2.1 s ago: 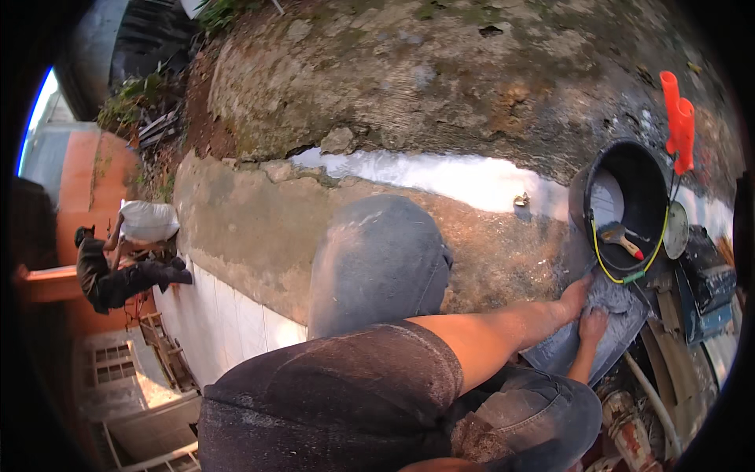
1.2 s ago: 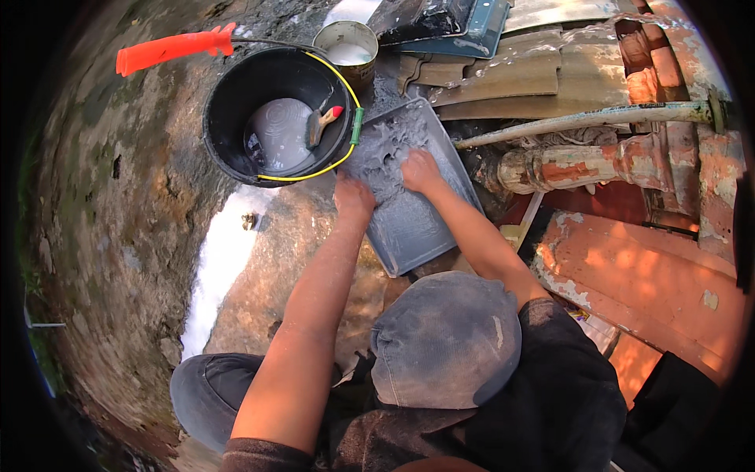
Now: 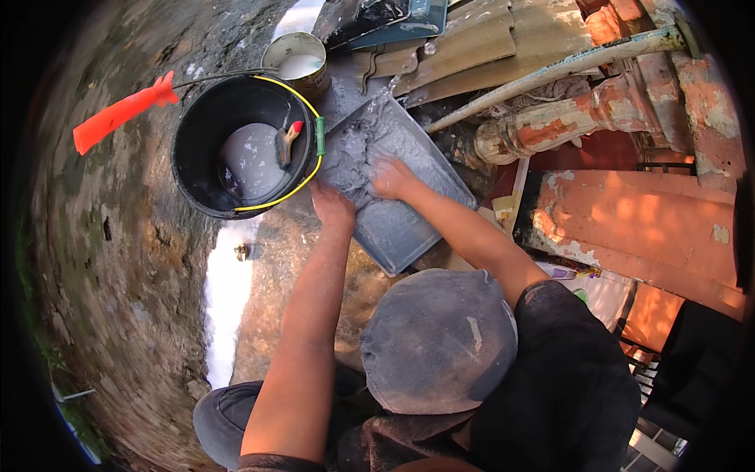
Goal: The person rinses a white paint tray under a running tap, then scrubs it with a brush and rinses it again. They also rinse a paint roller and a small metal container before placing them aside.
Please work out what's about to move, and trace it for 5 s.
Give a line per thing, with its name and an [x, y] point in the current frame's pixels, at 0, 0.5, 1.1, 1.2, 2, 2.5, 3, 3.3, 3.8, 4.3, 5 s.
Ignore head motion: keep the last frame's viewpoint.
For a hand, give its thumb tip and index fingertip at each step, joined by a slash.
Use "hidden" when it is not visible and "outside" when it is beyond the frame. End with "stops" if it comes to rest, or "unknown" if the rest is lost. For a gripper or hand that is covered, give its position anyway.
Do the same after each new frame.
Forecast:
gray plastic paint tray: [389, 183] [390, 185] [390, 185] [390, 185] [403, 183] [401, 158] [391, 202] [395, 193] [385, 175] [388, 183] [388, 183]
left hand: [350, 195]/[332, 182] [384, 195]/[362, 176] [369, 200]/[345, 182] [371, 198]/[346, 178] [349, 231]/[360, 222] [325, 178]/[321, 163] [369, 260]/[373, 249] [364, 226]/[365, 222] [379, 234]/[361, 174] [377, 209]/[335, 165] [367, 145]/[350, 140]
right hand: [374, 177]/[379, 164] [382, 162]/[381, 154] [366, 173]/[363, 166] [366, 172]/[363, 164] [458, 232]/[443, 217] [459, 117]/[453, 86] [478, 209]/[469, 197] [456, 224]/[453, 215] [375, 155]/[377, 130] [354, 165]/[353, 146] [361, 103]/[363, 103]

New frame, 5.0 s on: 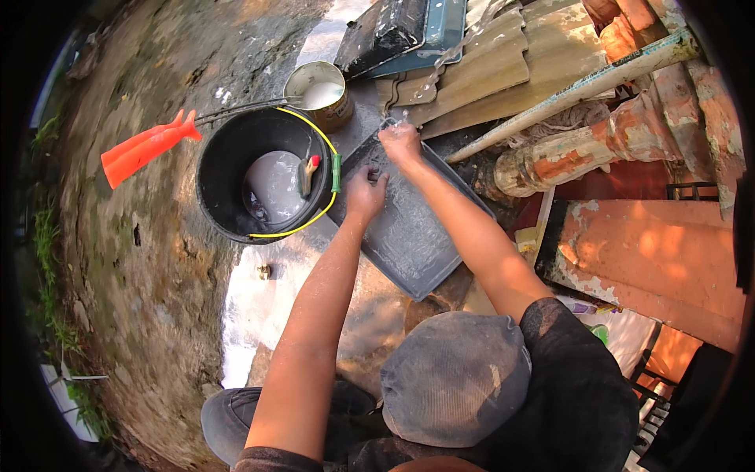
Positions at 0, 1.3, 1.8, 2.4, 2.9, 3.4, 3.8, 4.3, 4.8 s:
left hand: [384, 176]/[368, 170] [385, 219]/[363, 202] [381, 210]/[363, 191] [380, 212]/[359, 198] [385, 224]/[357, 216] [407, 250]/[368, 216] [402, 251]/[370, 210] [387, 243]/[357, 212] [396, 261]/[367, 215]
right hand: [378, 134]/[380, 134] [384, 203]/[381, 187] [385, 202]/[389, 189] [386, 190]/[396, 182] [383, 205]/[390, 194] [386, 201]/[392, 190] [385, 208]/[385, 197] [377, 221]/[375, 210] [378, 207]/[384, 198]

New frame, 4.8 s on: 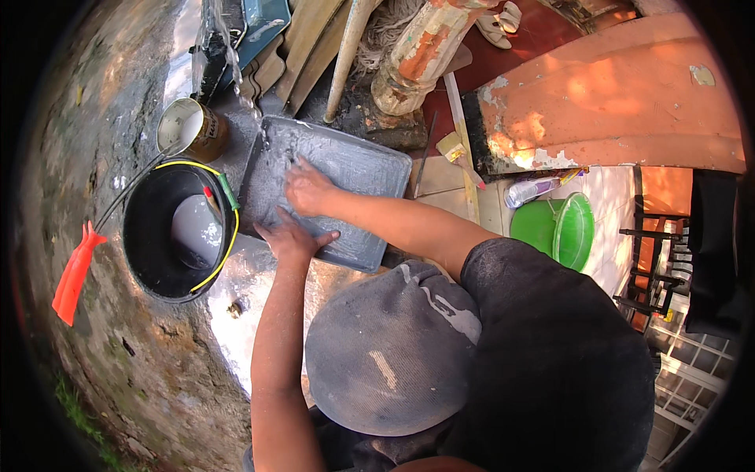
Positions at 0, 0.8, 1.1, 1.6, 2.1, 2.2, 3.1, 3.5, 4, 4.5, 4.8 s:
paintbrush with pale bristles and red-tipped handle: [458, 155] [466, 154] [403, 156] [384, 204] [401, 179] [356, 148] [327, 171] [301, 204] [269, 213] [295, 188] [361, 182]
left hand: [335, 233]/[287, 206] [364, 248]/[323, 196] [370, 249]/[311, 198] [369, 252]/[300, 216] [367, 249]/[293, 212] [373, 246]/[301, 204] [373, 243]/[320, 219] [370, 243]/[319, 220] [370, 239]/[318, 220] [348, 238]/[297, 220] [326, 269]/[324, 256]
right hand: [293, 194]/[295, 182] [478, 174]/[479, 164] [434, 172]/[419, 155] [407, 208]/[379, 195] [427, 180]/[396, 168] [388, 157]/[363, 148] [350, 175]/[335, 170] [313, 209]/[311, 203] [281, 209]/[281, 205] [318, 187]/[312, 181] [391, 185]/[383, 175]

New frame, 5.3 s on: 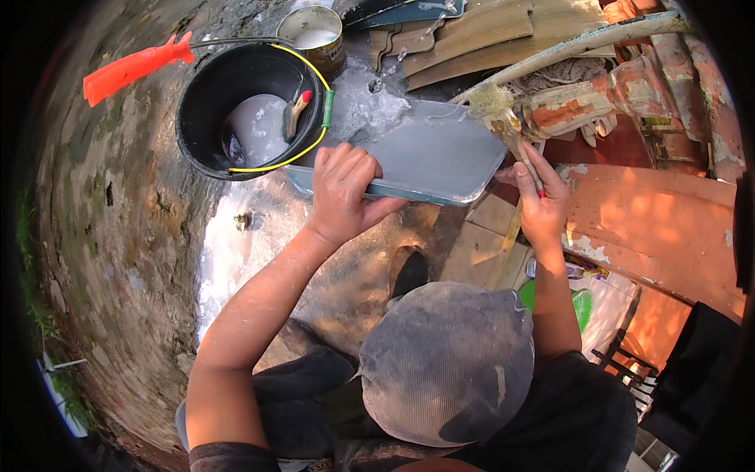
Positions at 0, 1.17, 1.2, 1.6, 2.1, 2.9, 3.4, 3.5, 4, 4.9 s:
gray plastic paint tray: [403, 147] [428, 175] [415, 173] [397, 152] [392, 152] [399, 150] [406, 151] [397, 150] [393, 151] [388, 155]
paintbrush with pale bristles and red-tipped handle: [510, 132] [542, 157] [524, 160] [378, 89] [386, 90] [339, 133] [324, 145] [331, 166] [332, 162] [387, 206]
left hand: [407, 201]/[370, 187] [425, 253]/[433, 251] [416, 247]/[422, 246] [394, 225]/[389, 180] [411, 232]/[377, 171] [404, 241]/[376, 178] [408, 246]/[378, 174] [402, 246]/[371, 177] [391, 244]/[377, 183] [374, 240]/[386, 230]
right hand: [519, 165]/[517, 142] [553, 191]/[549, 171] [536, 197]/[535, 176] [389, 95]/[393, 97] [395, 103]/[397, 105] [341, 144]/[339, 139] [337, 151]/[333, 149] [347, 168]/[342, 166] [354, 166]/[351, 166] [409, 208]/[402, 205]

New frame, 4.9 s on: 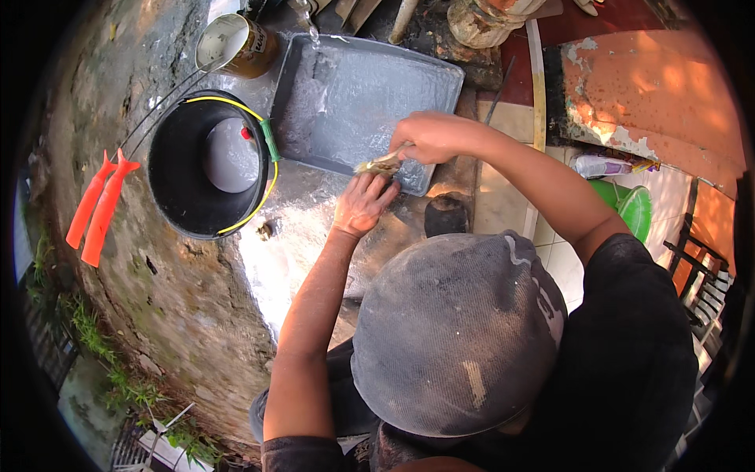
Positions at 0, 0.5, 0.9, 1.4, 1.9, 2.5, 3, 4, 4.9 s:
paintbrush with pale bristles and red-tipped handle: [383, 163] [373, 164] [435, 99] [443, 95] [417, 113] [343, 96] [311, 87] [341, 73] [311, 93]
left hand: [388, 200]/[396, 185] [382, 190]/[340, 129] [386, 193]/[352, 129] [413, 186]/[366, 118] [405, 186]/[367, 115] [385, 169]/[332, 105] [376, 135]/[316, 117] [376, 130]/[326, 110] [365, 121]/[313, 106]
right hand: [407, 156]/[400, 154] [396, 158]/[399, 159] [454, 116]/[458, 118] [450, 110]/[452, 115] [432, 123]/[430, 121] [365, 105]/[369, 105] [319, 78]/[322, 80] [329, 90]/[330, 82] [307, 104]/[313, 100]

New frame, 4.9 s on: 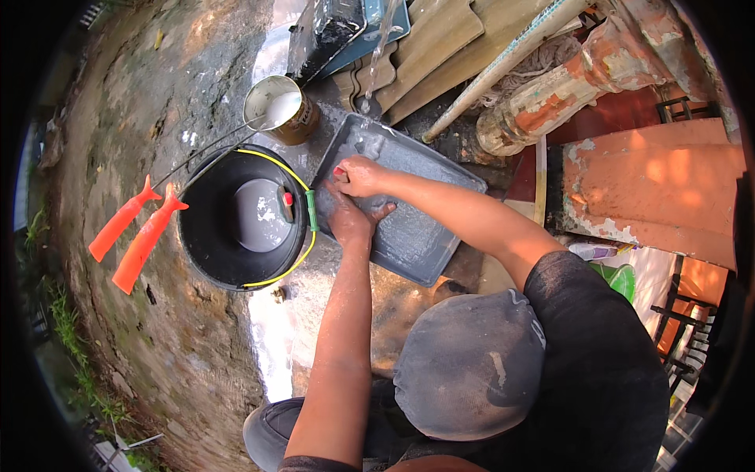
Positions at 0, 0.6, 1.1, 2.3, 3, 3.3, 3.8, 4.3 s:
paintbrush with pale bristles and red-tipped handle: [343, 173] [421, 161] [390, 149] [354, 157] [340, 144] [317, 189] [324, 208] [339, 220]
left hand: [388, 208]/[342, 186] [394, 208]/[349, 201] [396, 204]/[351, 196] [417, 239]/[370, 203] [392, 259]/[387, 217] [389, 256]/[381, 220] [384, 254]/[384, 219] [416, 300]/[429, 272]
right hand: [339, 184]/[344, 180] [419, 167]/[417, 152] [393, 161]/[389, 147] [343, 166]/[341, 162] [350, 130]/[350, 129] [318, 172]/[318, 172] [322, 196]/[322, 201] [329, 218]/[331, 218]

